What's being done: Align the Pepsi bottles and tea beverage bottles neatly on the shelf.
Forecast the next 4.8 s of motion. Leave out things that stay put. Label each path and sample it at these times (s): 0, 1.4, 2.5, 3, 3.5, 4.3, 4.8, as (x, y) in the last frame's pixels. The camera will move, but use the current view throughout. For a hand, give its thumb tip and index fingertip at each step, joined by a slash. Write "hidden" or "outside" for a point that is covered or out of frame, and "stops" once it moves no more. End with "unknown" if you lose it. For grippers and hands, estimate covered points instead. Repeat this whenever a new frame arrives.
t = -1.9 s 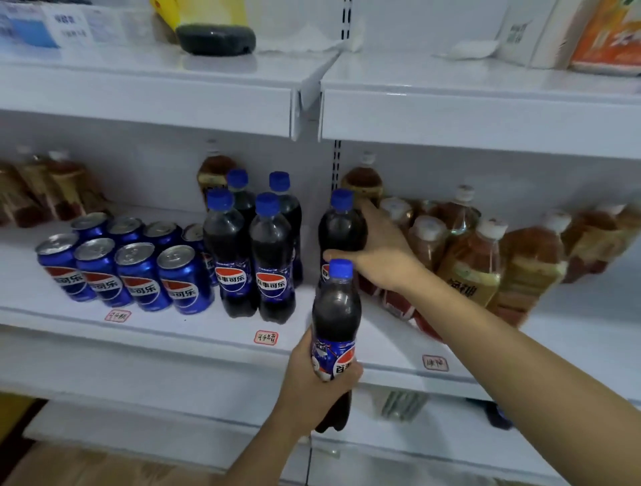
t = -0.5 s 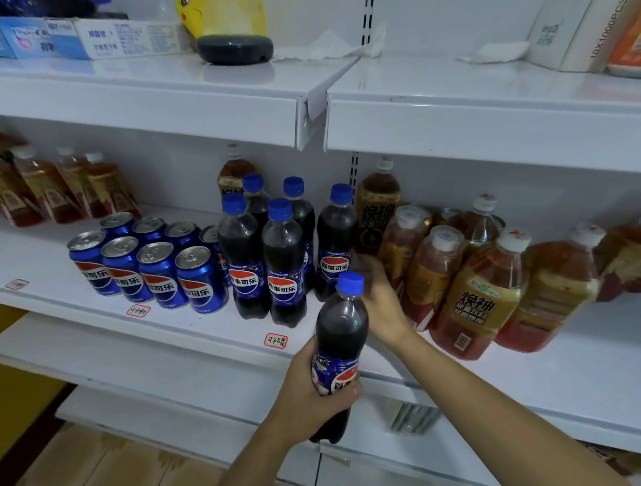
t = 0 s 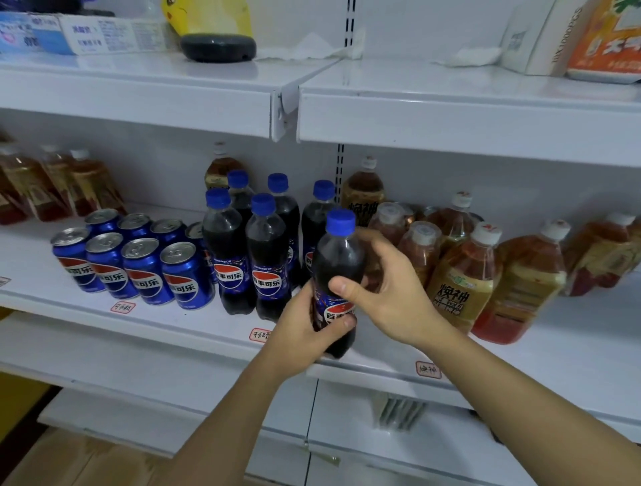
Pepsi bottle with blue cap: (337, 283) (277, 264) (289, 268) (291, 269) (265, 271) (271, 279) (271, 279)
left hand: (352, 317)/(343, 283) (252, 303)/(215, 260) (253, 306)/(221, 263) (253, 307)/(227, 266) (253, 305)/(227, 266) (247, 324)/(223, 281) (185, 344)/(191, 304)
right hand: (333, 279)/(341, 235) (300, 325)/(327, 288) (333, 286)/(334, 260) (333, 287)/(336, 262) (311, 316)/(325, 290) (314, 330)/(330, 306) (220, 312)/(218, 275)

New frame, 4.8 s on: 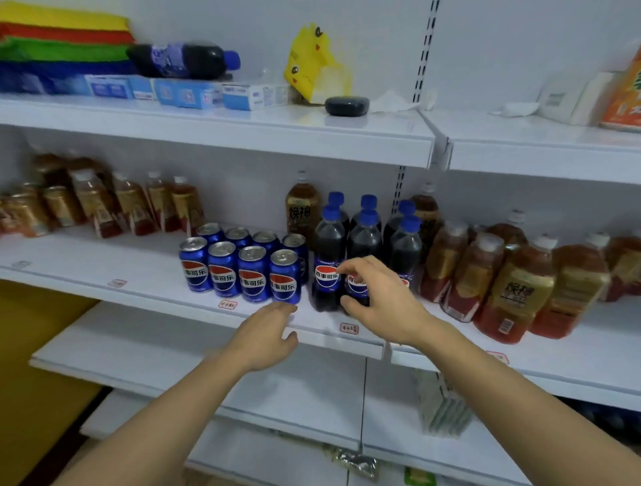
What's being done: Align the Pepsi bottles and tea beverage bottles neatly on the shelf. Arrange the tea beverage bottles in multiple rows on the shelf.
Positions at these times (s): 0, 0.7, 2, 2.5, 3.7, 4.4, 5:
small tea bottle with white cap: (187, 207) (187, 207) (109, 225) (84, 225) (115, 238) (101, 236) (104, 236)
small tea bottle with clear overcap: (133, 204) (133, 204) (133, 204) hidden (122, 201) (129, 230) (133, 240)
left hand: (297, 330)/(295, 299) (90, 276)/(102, 260) (79, 232)/(96, 214) (36, 232)/(70, 218) (92, 259)/(103, 231) (80, 259)/(97, 229) (90, 263)/(98, 238)
right hand: (344, 297)/(339, 269) (123, 218)/(122, 202) (70, 169)/(82, 178) (55, 177)/(63, 185) (99, 186)/(120, 182) (99, 248)/(127, 228) (109, 267)/(130, 242)

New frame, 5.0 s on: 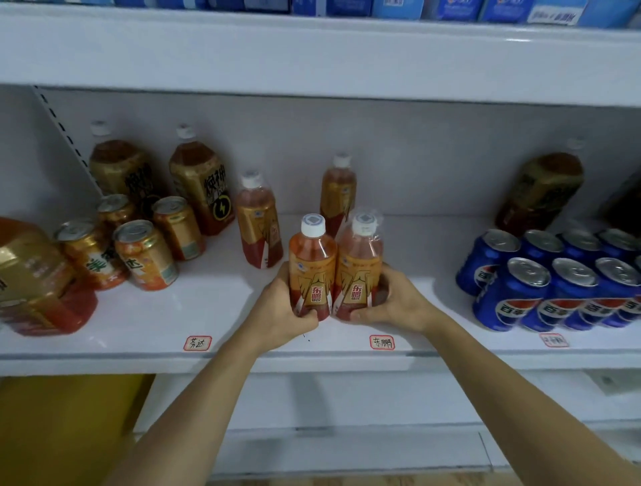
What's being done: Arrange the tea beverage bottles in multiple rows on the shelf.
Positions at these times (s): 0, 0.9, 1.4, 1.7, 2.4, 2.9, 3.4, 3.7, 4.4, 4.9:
small tea bottle with clear overcap: (338, 194) (338, 194) (338, 194) (340, 195) (389, 230) (392, 237) (405, 262) (403, 266) (398, 266) (396, 267)
small tea bottle with clear overcap: (259, 222) (259, 222) (259, 222) (259, 221) (276, 212) stops
left hand: (311, 315)/(310, 275) (309, 316)/(307, 270) (248, 220)/(230, 199) (281, 218)/(242, 190) (255, 261)/(237, 225) (322, 319)/(305, 273) (317, 324)/(311, 282) (316, 324)/(304, 280) (314, 317)/(302, 276) (313, 317)/(305, 283)
right hand: (352, 317)/(353, 272) (340, 317)/(346, 275) (340, 206)/(354, 169) (333, 212)/(343, 175) (390, 258)/(389, 213) (385, 275)/(390, 234) (405, 297)/(397, 261) (399, 300)/(392, 261) (393, 301)/(388, 266) (391, 300)/(387, 267)

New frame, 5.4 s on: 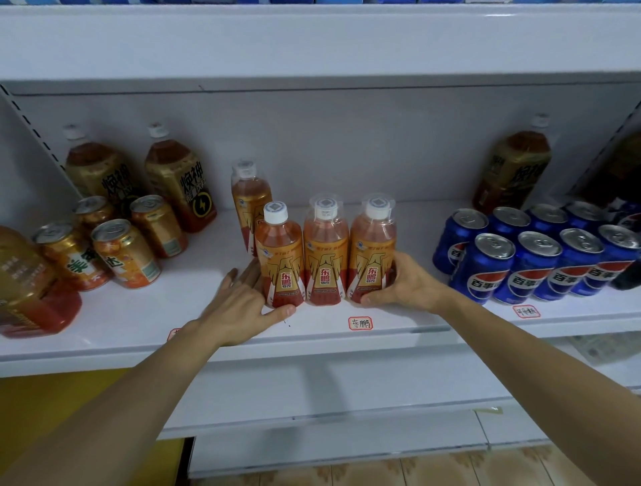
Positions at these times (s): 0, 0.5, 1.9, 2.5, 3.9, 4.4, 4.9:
small tea bottle with white cap: (281, 258) (280, 258) (285, 260) (285, 260) (279, 253) (278, 247) (195, 247)
small tea bottle with clear overcap: (372, 252) (371, 251) (370, 255) (370, 255) (372, 251) (370, 247) (294, 253)
small tea bottle with clear overcap: (250, 203) (250, 203) (274, 206) (274, 209) (279, 202) stops
left hand: (291, 304)/(286, 274) (292, 304)/(287, 276) (266, 224)/(271, 218) (258, 226)/(298, 223) (304, 299)/(284, 250) (299, 306)/(280, 247) (188, 295)/(187, 255)
right hand: (361, 301)/(359, 260) (359, 303)/(358, 263) (259, 197)/(252, 189) (259, 204)/(253, 194) (350, 299)/(356, 263) (366, 258)/(374, 217) (188, 177)/(182, 162)

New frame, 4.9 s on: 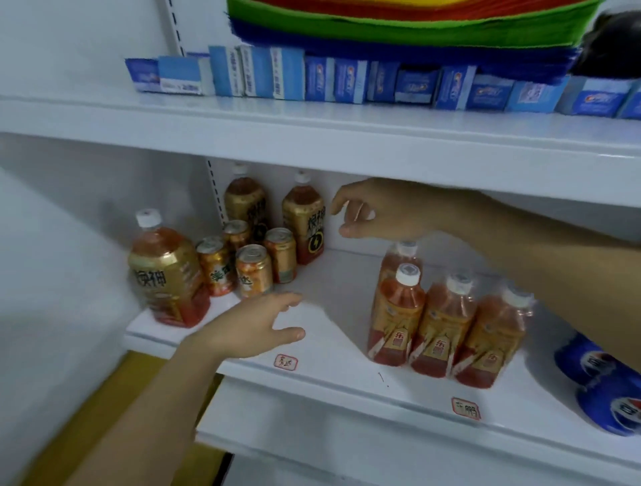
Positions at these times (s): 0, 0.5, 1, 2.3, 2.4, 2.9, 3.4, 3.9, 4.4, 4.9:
large gold-label tea bottle: (167, 273) (167, 273) (176, 290) hidden hidden hidden outside outside outside outside
left hand: (306, 329)/(307, 290) (209, 326)/(212, 295) (174, 319)/(119, 283) unknown
right hand: (341, 230)/(334, 214) (188, 249)/(184, 231) (128, 250)/(142, 239) unknown

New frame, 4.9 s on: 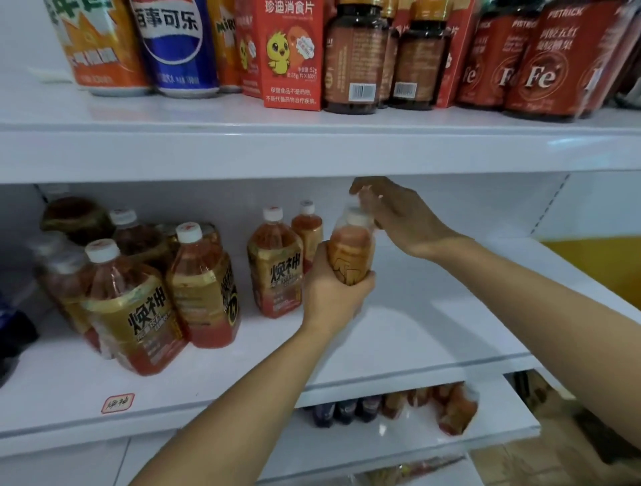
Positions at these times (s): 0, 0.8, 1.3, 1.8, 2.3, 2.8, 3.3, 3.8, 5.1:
small tea bottle with clear overcap: (350, 256) (239, 309) outside hidden hidden outside outside hidden hidden
small tea bottle with white cap: (307, 233) (330, 217) outside outside outside outside outside outside outside
left hand: (373, 273)/(349, 255) (218, 316)/(238, 294) unknown
right hand: (361, 189)/(354, 198) (323, 249)/(328, 207) outside unknown

